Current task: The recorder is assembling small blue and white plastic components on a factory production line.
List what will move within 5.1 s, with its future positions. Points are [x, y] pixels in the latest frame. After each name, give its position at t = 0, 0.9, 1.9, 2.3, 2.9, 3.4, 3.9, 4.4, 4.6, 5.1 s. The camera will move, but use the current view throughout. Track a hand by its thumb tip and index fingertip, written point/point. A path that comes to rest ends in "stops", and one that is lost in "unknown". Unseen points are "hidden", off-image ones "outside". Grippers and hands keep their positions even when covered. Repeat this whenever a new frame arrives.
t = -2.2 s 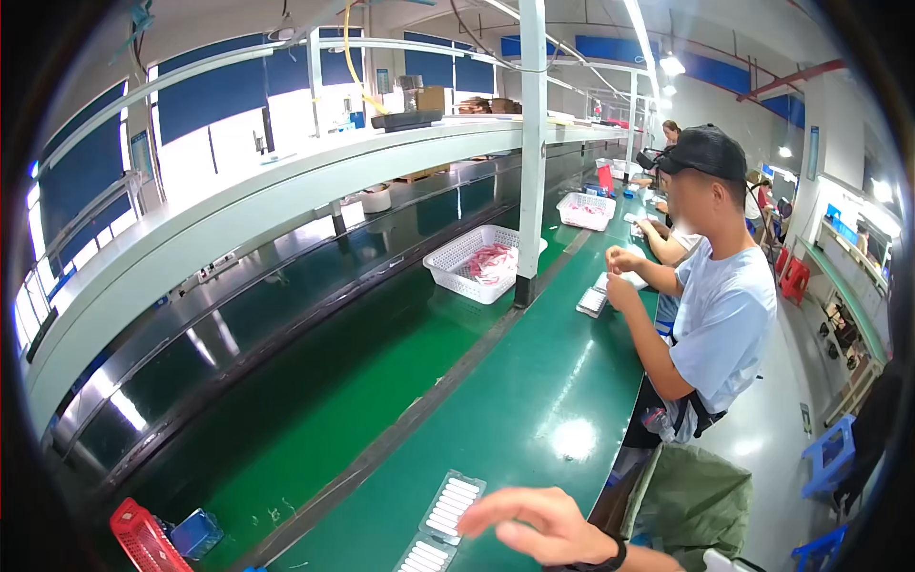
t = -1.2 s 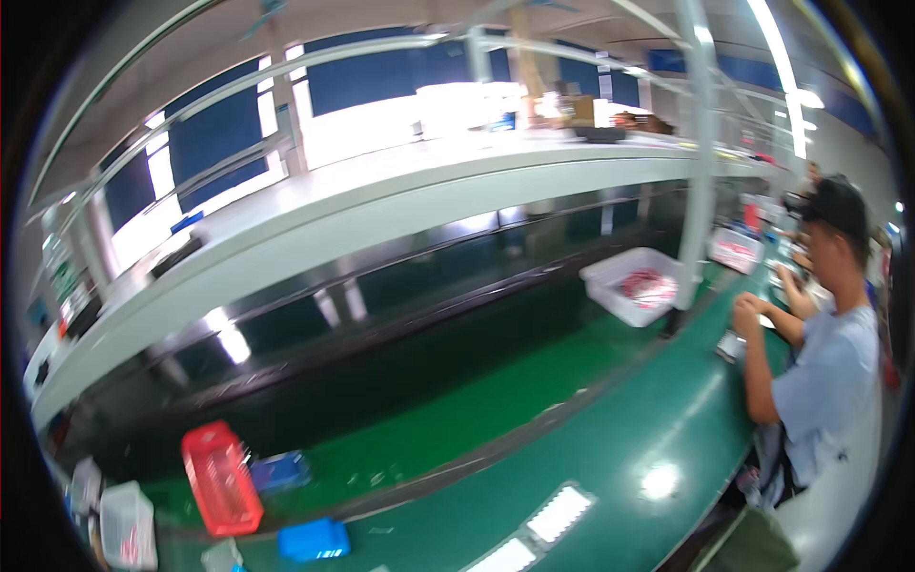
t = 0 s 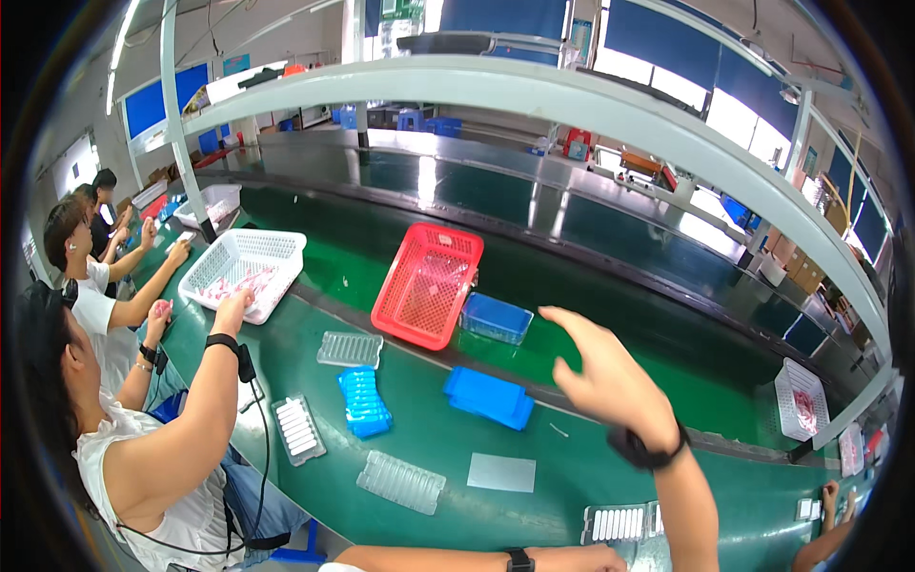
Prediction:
red plastic basket: [427, 285] [427, 285] [427, 285] [427, 285] [427, 285] [427, 285] [427, 285] [461, 293] [467, 296] [689, 344]
plastic-wrapped blue pack: [496, 317] [684, 375] [758, 423] stops
plastic-wrapped blue pack: [446, 272] [446, 272] [446, 272] [479, 269] [611, 327] [688, 377] [668, 376] [675, 381] stops
left hand: outside outside outside [496, 519]/[499, 527] outside outside outside outside/[597, 568] outside/[600, 567] [600, 569]/[609, 571]
right hand: [563, 364]/[548, 307] [691, 400]/[693, 366] [510, 321]/[518, 277] [491, 285]/[500, 264] [622, 351]/[628, 316] [700, 401]/[702, 366] [678, 401]/[678, 363] [487, 280]/[494, 315] [503, 302]/[512, 315] [715, 343]/[712, 343]

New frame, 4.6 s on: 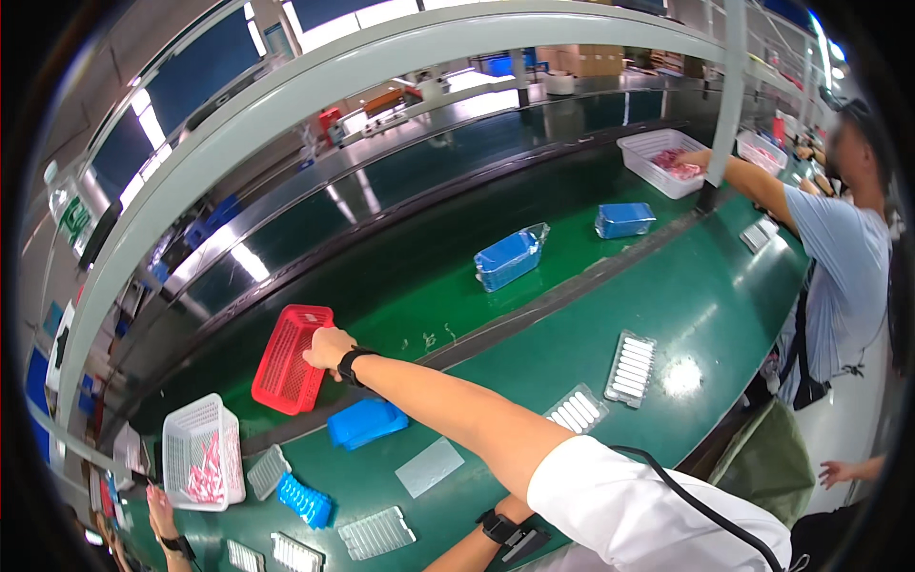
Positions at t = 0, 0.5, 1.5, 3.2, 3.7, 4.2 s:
red plastic basket: [292, 359] [483, 224] [538, 240] stops
left hand: [595, 488]/[601, 453] [597, 460]/[608, 454] [580, 459]/[585, 453] [653, 469]/[676, 443] [700, 437]/[723, 403] [728, 416]/[730, 401]
right hand: [318, 337]/[336, 338] [508, 199]/[508, 200] [771, 465]/[756, 422] [690, 451]/[696, 446] [596, 474]/[589, 494] [487, 570]/[496, 568]

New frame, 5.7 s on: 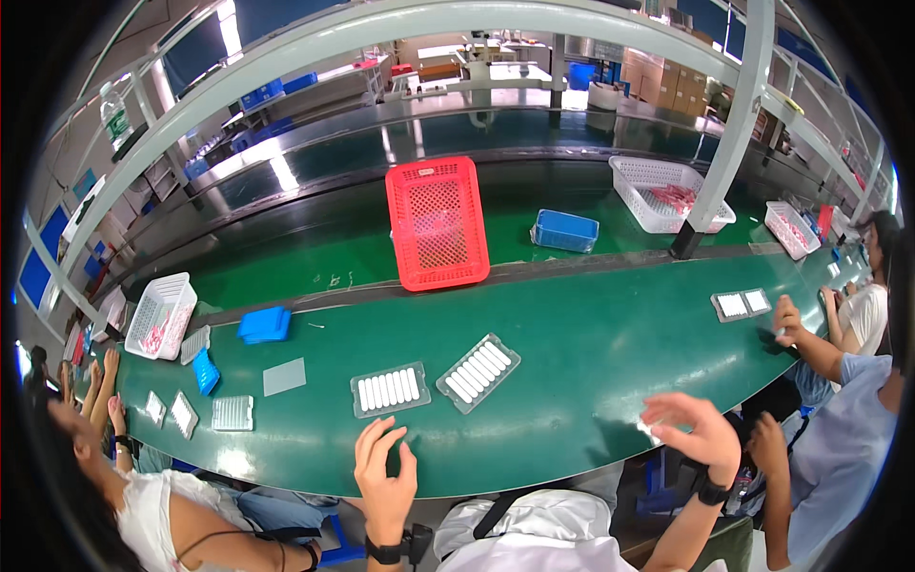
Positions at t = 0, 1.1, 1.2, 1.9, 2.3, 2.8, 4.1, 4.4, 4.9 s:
plastic-wrapped blue pack: [565, 230] [513, 236] [516, 235] [521, 227] stops
left hand: [406, 449]/[405, 434] [394, 449]/[394, 441] [396, 447]/[395, 439] [419, 441]/[416, 433] [410, 442]/[405, 435] [409, 435]/[403, 428] [405, 444]/[400, 436] [407, 445]/[405, 435] [405, 418]/[383, 366]
right hand: [655, 436]/[650, 405] [529, 256]/[523, 221] [530, 256]/[524, 220] [521, 278]/[507, 256] [186, 101]/[187, 68] [216, 90]/[209, 91] outside outside outside

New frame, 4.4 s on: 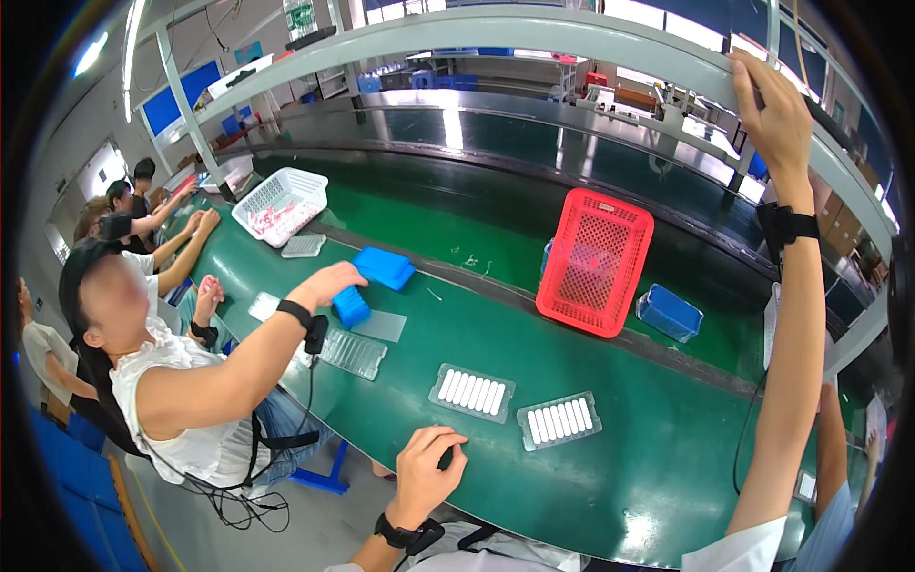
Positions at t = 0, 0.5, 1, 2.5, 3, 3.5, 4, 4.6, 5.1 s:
clear tray of white parts: [472, 392] [472, 392] [501, 436] [563, 459] stops
clear tray of white parts: [559, 420] [559, 420] [569, 436] [629, 489] stops
fanned stack of glossy blue labels: [350, 305] [350, 305] [350, 305] [343, 301] [391, 316] [601, 399] [581, 384] [578, 378] [572, 376]
left hand: [456, 447]/[460, 440] [468, 422]/[476, 367] [499, 459]/[498, 410] [343, 301]/[323, 277] [381, 320]/[378, 296] [586, 404]/[586, 365] [579, 377]/[569, 341] [560, 377]/[560, 360] [546, 378]/[542, 348]
right hand: [736, 69]/[737, 57] [741, 76]/[733, 39] [575, 467]/[580, 403] [622, 536]/[678, 491] [618, 536]/[671, 495] [612, 483]/[676, 412] [598, 389]/[596, 364] [597, 399]/[596, 351] [596, 409]/[595, 375]

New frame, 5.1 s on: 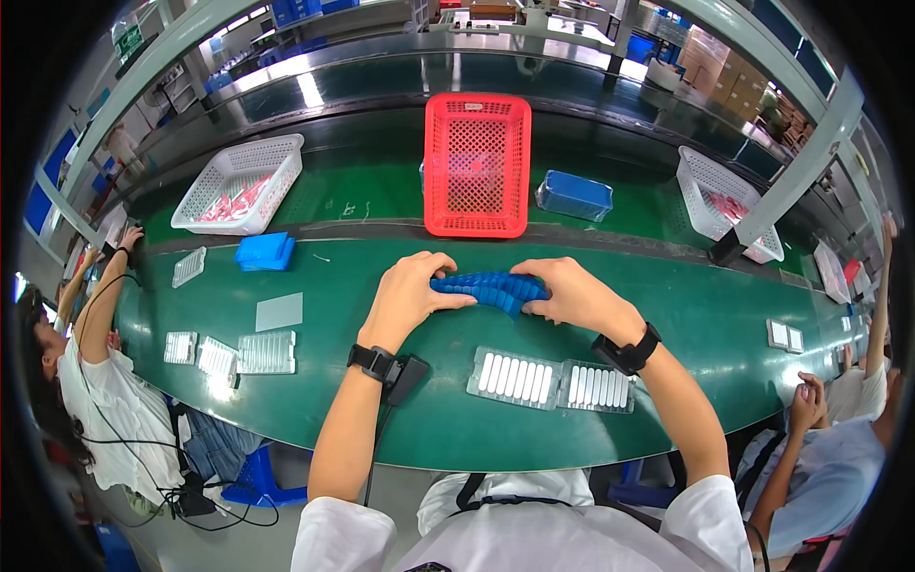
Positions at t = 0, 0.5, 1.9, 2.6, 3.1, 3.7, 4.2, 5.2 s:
fanned stack of glossy blue labels: [489, 289] [485, 284] [478, 275] [448, 238] [461, 217] [473, 220] stops
left hand: [465, 300]/[450, 270] [469, 303]/[460, 271] [467, 295]/[461, 283] [423, 232]/[443, 244] [418, 240]/[430, 247] [428, 242]/[437, 251] [445, 262]/[436, 248] [452, 242]/[451, 255]
right hand: [530, 314]/[515, 280] [523, 301]/[505, 239] [505, 282]/[499, 254] [488, 239]/[470, 220] [483, 232]/[471, 216] [486, 260]/[479, 209] [286, 262]/[287, 232] [279, 275]/[283, 250]

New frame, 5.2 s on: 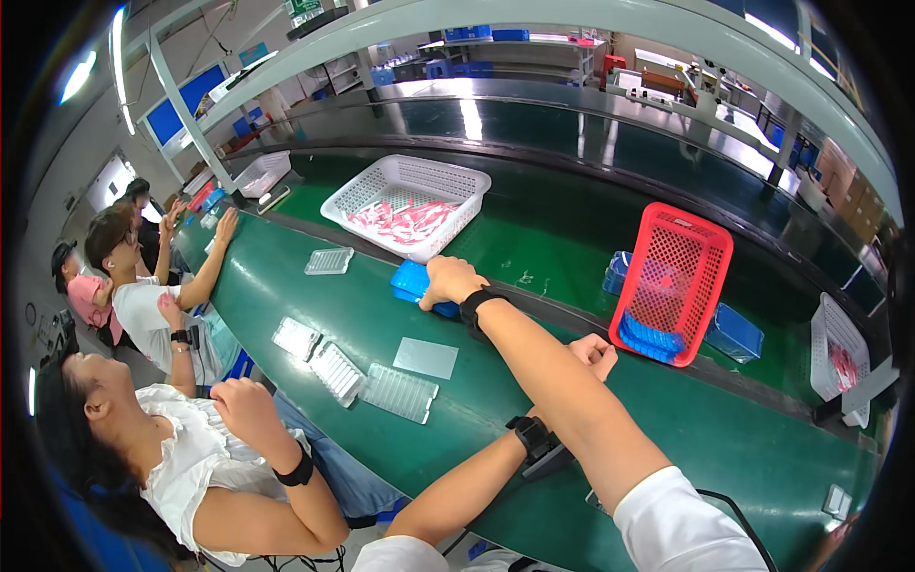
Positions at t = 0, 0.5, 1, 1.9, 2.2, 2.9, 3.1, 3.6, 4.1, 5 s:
stack of blue sheets: [420, 285] [422, 287] [420, 286] [475, 244] [540, 308] [536, 289] [533, 297] [538, 296] [555, 330] [633, 386]
thin bunch of blue sheets: hidden hidden hidden [423, 296] [423, 296] [420, 297] [422, 299] [439, 305] [484, 271] [632, 385]
left hand: [614, 347]/[607, 356] [618, 347]/[609, 357] [616, 348]/[610, 355] [584, 335]/[592, 343] [526, 295]/[571, 287] [538, 311]/[561, 305] [559, 325]/[568, 308] [568, 321]/[573, 304] [540, 287]/[569, 303] [637, 382]/[631, 349]
right hand: [427, 311]/[436, 285] [430, 315]/[438, 284] [432, 308]/[438, 285] [492, 273]/[492, 241] [547, 330]/[559, 294] [421, 287]/[405, 284] [418, 282]/[404, 281] [442, 296]/[420, 287] [487, 279]/[476, 251] [620, 421]/[645, 328]

